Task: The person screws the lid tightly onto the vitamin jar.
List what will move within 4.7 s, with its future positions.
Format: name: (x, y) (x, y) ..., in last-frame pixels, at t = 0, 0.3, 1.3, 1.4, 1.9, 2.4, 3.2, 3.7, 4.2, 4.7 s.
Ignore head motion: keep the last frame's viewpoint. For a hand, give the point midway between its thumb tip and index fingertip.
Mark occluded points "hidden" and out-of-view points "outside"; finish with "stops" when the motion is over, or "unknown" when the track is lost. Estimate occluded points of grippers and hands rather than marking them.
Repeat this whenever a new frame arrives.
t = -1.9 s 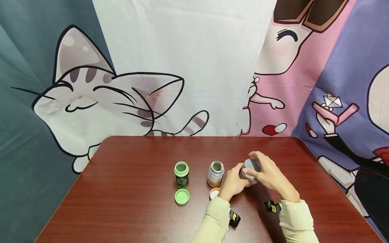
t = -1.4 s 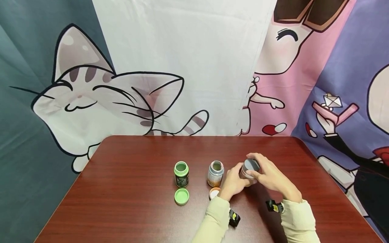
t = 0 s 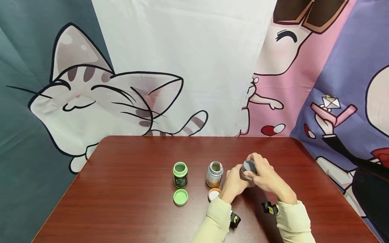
gray jar lid: (214, 195) (214, 195) (214, 195) (214, 195) (216, 195) (227, 186) (223, 172) (217, 166) stops
left hand: (249, 174) (247, 169) (217, 155) (216, 156) (220, 170) (218, 176) stops
right hand: (246, 168) (245, 167) (224, 199) (221, 202) (216, 199) (227, 190) (220, 176) (214, 165) (213, 168) (212, 168)

